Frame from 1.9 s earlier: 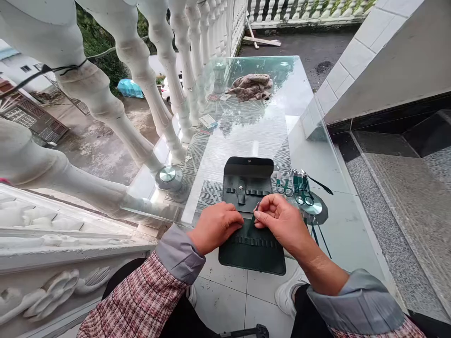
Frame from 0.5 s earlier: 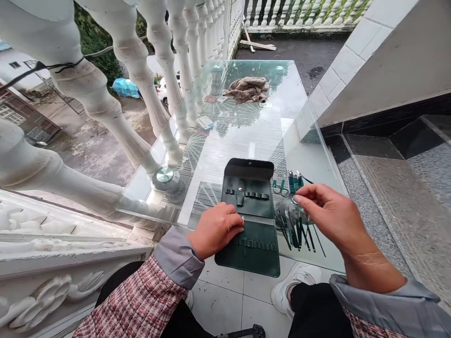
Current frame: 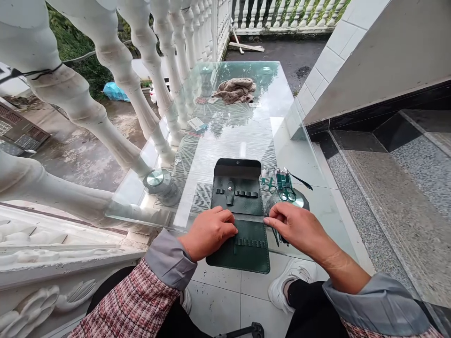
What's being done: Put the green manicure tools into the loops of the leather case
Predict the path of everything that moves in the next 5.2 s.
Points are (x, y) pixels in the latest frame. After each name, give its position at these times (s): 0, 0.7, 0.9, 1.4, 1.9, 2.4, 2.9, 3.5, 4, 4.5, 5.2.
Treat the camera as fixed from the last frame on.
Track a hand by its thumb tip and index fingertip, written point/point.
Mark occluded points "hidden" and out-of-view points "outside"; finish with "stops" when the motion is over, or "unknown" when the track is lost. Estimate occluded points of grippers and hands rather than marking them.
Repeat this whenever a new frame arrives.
thin green manicure stick: (302, 234) (308, 234) (308, 232) (308, 225) (255, 217) (233, 210) (232, 216) (241, 228) (240, 230) (238, 233) (239, 238)
left hand: (235, 230)/(233, 234) (230, 228)/(236, 231) (231, 230)/(236, 234) (230, 228)/(237, 229) (233, 225)/(234, 227) (232, 231)/(225, 233) (234, 236)/(228, 233) (234, 236)/(237, 241) (241, 252)/(233, 251) (240, 256)/(231, 253) (240, 254)/(234, 246)
right hand: (268, 217)/(275, 223) (301, 215)/(311, 225) (308, 218)/(311, 225) (306, 212)/(309, 215) (252, 211)/(251, 205) (246, 203)/(250, 200) (247, 212)/(247, 211) (248, 211)/(251, 208) (243, 215)/(240, 212) (245, 219)/(238, 222) (241, 228)/(240, 233)

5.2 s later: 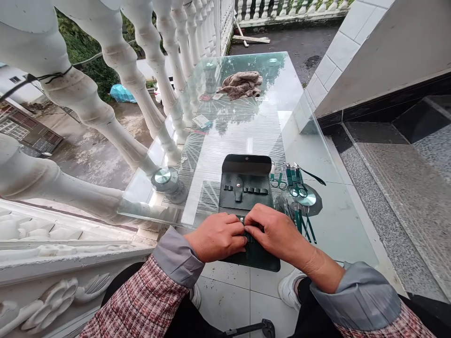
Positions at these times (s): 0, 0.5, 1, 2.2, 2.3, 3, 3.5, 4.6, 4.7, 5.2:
left hand: (250, 251)/(243, 242) (248, 247)/(240, 242) (249, 247)/(240, 237) (235, 224)/(233, 226) (235, 223)/(230, 226) (241, 233)/(239, 232) (241, 235)/(231, 234) (238, 231)/(239, 231) stops
right hand: (250, 225)/(249, 229) (253, 225)/(247, 234) (253, 241)/(259, 246) (252, 249)/(249, 251) (252, 253)/(247, 252) (247, 257)/(241, 250) (244, 257)/(243, 254) (243, 260)/(240, 258) (241, 260)/(242, 260) (238, 259)/(235, 255)

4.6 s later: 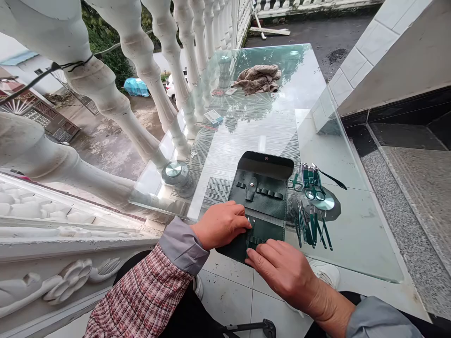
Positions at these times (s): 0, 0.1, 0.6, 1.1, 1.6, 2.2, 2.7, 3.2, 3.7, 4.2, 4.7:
left hand: (247, 229)/(248, 229) (246, 229)/(248, 227) (245, 229)/(248, 227) (247, 232)/(248, 228) (244, 231)/(246, 224) (243, 223)/(247, 227) (248, 233)/(241, 235) (249, 229)/(243, 233) (241, 225)/(247, 226) (240, 223)/(248, 226) (245, 227)/(249, 227)
right hand: (252, 258)/(249, 256) (250, 258)/(251, 258) (247, 257)/(244, 252) (250, 258)/(247, 254) (246, 255)/(252, 260) (251, 252)/(259, 269) (254, 254)/(257, 266) (254, 257)/(249, 253) (255, 258)/(246, 248) (254, 257)/(246, 250) (269, 243)/(262, 237)

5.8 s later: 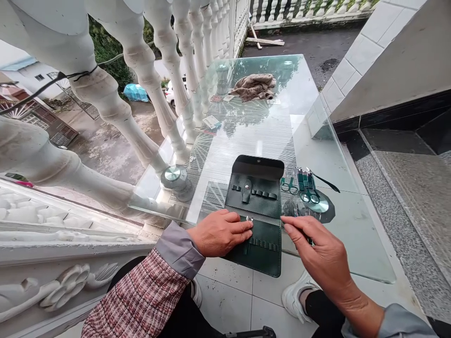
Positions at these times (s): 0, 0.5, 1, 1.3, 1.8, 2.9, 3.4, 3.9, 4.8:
long green manicure tool: (323, 237) (323, 237) (323, 237) (323, 237) (324, 237) hidden (318, 221) (318, 220) (324, 229)
left hand: (242, 240)/(251, 234) (242, 239)/(252, 234) (245, 224)/(257, 221) (247, 222)/(258, 219) (241, 215)/(250, 213) (243, 214)/(252, 213) (244, 215)/(252, 213) (244, 216)/(253, 213) (241, 211)/(250, 208)
right hand: (286, 228)/(278, 221) (329, 212)/(326, 208) (328, 217)/(334, 227) (325, 213)/(331, 223) (314, 215)/(317, 220) (324, 222)/(327, 230) (333, 225)/(332, 233) (333, 226)/(331, 231) (342, 236)/(342, 245)

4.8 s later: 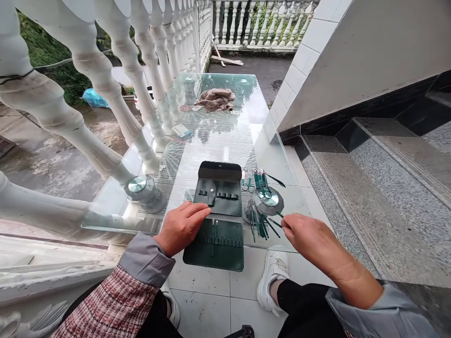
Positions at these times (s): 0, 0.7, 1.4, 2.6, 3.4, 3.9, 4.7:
green flat-tipped manicure tool: (273, 228) (283, 236) (267, 223) (222, 228) (218, 234) (217, 237) (217, 242)
long green manicure tool: (275, 222) (287, 222) stops
left hand: (203, 216)/(212, 212) (206, 218)/(215, 214) (206, 219)/(213, 216) (210, 226)/(205, 229) stops
right hand: (287, 225)/(288, 233) (290, 249)/(296, 251) (262, 231)/(262, 229) (221, 216)/(227, 221) (218, 231)/(225, 237) (224, 221)/(219, 222) (266, 201)/(266, 200)

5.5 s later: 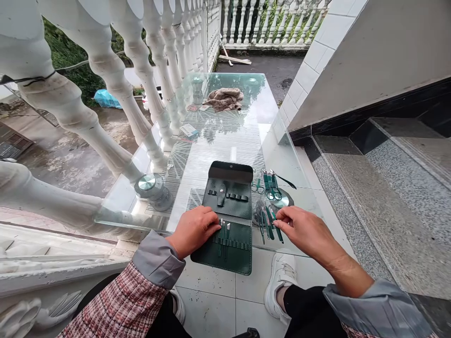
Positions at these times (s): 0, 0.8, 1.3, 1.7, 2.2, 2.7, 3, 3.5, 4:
green steel-tipped manicure tool: (278, 231) (284, 225) (248, 233) (228, 236) (231, 234) (231, 235) (233, 234) (231, 238) (229, 241)
right hand: (277, 221)/(280, 224) (278, 215)/(274, 209) (247, 227)/(253, 229) (229, 227)/(237, 229) (233, 226)/(235, 217) (234, 231)/(231, 213) (236, 222)/(232, 215) (238, 218)/(235, 221) (235, 226)/(233, 223)

